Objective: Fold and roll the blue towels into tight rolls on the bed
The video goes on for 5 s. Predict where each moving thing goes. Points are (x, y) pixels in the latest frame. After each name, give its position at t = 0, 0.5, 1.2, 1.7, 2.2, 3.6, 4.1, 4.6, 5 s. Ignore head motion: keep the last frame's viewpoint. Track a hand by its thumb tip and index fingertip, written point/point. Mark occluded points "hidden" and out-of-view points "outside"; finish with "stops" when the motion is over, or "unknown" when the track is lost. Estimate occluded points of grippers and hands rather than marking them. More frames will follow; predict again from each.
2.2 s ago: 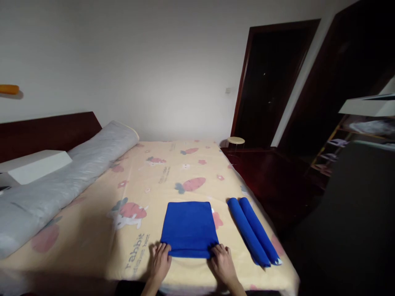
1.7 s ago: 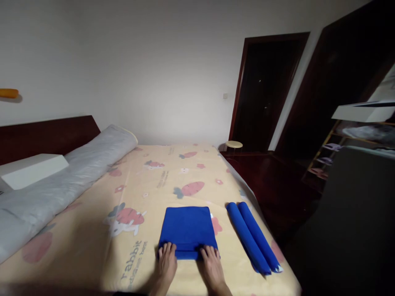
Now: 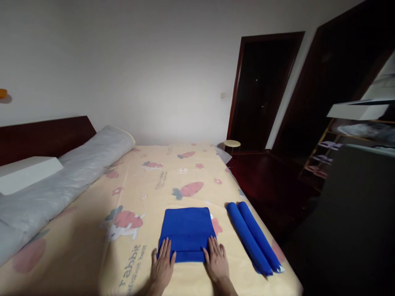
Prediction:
left hand: (173, 254)/(173, 241) (175, 250)/(174, 237) (170, 246)/(170, 233) (168, 247)/(168, 236) (179, 246)/(184, 238) (179, 260)/(184, 246) (164, 266)/(176, 254) (164, 268)/(171, 260) (165, 261)/(170, 255)
right hand: (203, 250)/(206, 239) (199, 247)/(200, 236) (200, 243)/(203, 233) (194, 244)/(194, 234) (192, 247)/(187, 237) (206, 242)/(206, 233) (214, 267)/(206, 256) (216, 270)/(210, 266) (213, 261)/(208, 255)

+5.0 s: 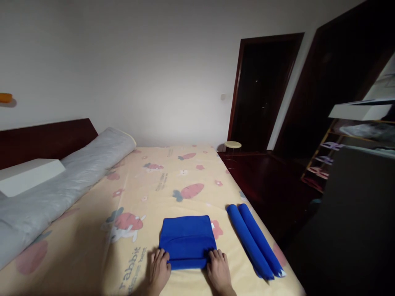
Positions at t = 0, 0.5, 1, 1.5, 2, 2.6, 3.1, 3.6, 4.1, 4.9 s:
left hand: (165, 263)/(169, 257) (178, 263)/(184, 254) (181, 260)/(186, 252) (178, 256)/(184, 248) (180, 254)/(184, 243) (178, 249)/(185, 239) (177, 247)/(183, 236) (171, 241)/(171, 231) (174, 270)/(182, 254) (161, 269)/(168, 267)
right hand: (212, 263)/(207, 257) (201, 268)/(193, 252) (191, 262)/(187, 252) (188, 255)/(184, 245) (190, 250)/(188, 240) (190, 248)/(186, 236) (195, 244)/(193, 233) (203, 237)/(205, 228) (205, 266)/(196, 253) (213, 270)/(208, 266)

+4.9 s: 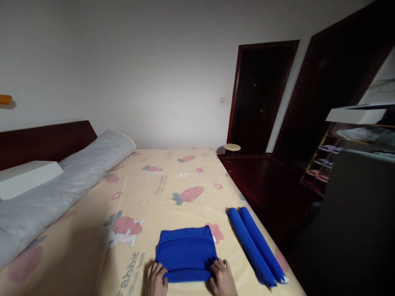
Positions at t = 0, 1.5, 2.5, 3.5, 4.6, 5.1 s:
blue towel: (186, 255) (186, 249) (185, 250) (186, 244) stops
left hand: (160, 276)/(167, 273) (178, 268)/(184, 259) (166, 258)/(168, 249) (166, 263)/(172, 250) (176, 253)/(175, 242) (175, 252)/(178, 244)
right hand: (213, 277)/(209, 272) (191, 268)/(186, 258) (199, 258)/(196, 249) (205, 258)/(200, 250) (194, 246)/(195, 238) (193, 249)/(190, 241)

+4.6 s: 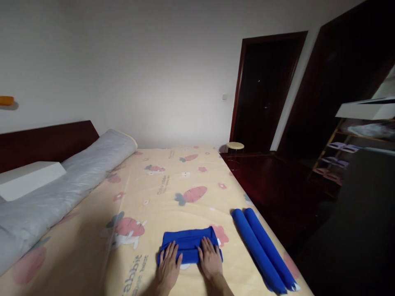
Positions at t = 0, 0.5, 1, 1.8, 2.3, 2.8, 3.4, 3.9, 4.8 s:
left hand: (179, 255)/(178, 244) (178, 254)/(181, 246) (178, 254)/(183, 247) (168, 240)/(169, 236) (167, 239)/(168, 228) (179, 244)/(181, 231) (187, 249)/(188, 237) (178, 238)/(177, 226) (178, 265)/(185, 253)
right hand: (198, 249)/(198, 240) (197, 252)/(194, 243) (194, 253)/(188, 245) (202, 241)/(204, 235) (202, 242)/(204, 234) (206, 234)/(208, 229) (198, 239)/(195, 228) (199, 237)/(200, 227) (204, 261)/(200, 251)

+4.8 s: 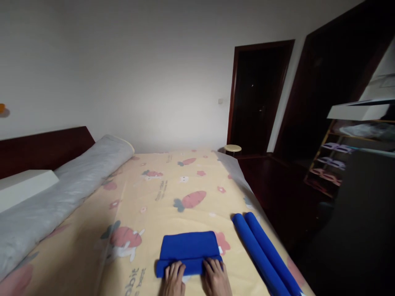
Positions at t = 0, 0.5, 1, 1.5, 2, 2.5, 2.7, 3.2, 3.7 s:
blue towel: (189, 253) (189, 251) (188, 259) (189, 258) (188, 257) (187, 257) (187, 259) (184, 265) (184, 263)
left hand: (177, 278)/(185, 265) (164, 272)/(170, 258) (164, 269)/(168, 257) (175, 279)/(177, 257) (181, 276)/(183, 253) (162, 275)/(167, 258) (161, 277)/(167, 266) (163, 268)/(165, 255) (163, 283)/(168, 256)
right hand: (205, 272)/(200, 261) (216, 269)/(208, 261) (212, 266)/(207, 256) (207, 277)/(200, 257) (200, 276)/(193, 253) (214, 264)/(207, 251) (216, 268)/(208, 256) (206, 261)/(198, 244) (211, 272)/(201, 248)

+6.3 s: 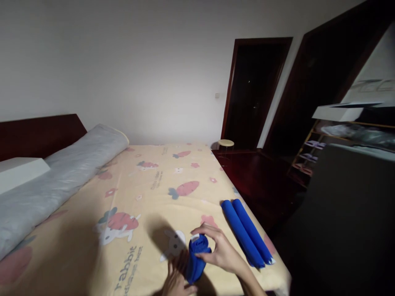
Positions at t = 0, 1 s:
blue towel: (196, 257) (258, 190)
right hand: (197, 254)/(192, 235) (265, 191)/(268, 188)

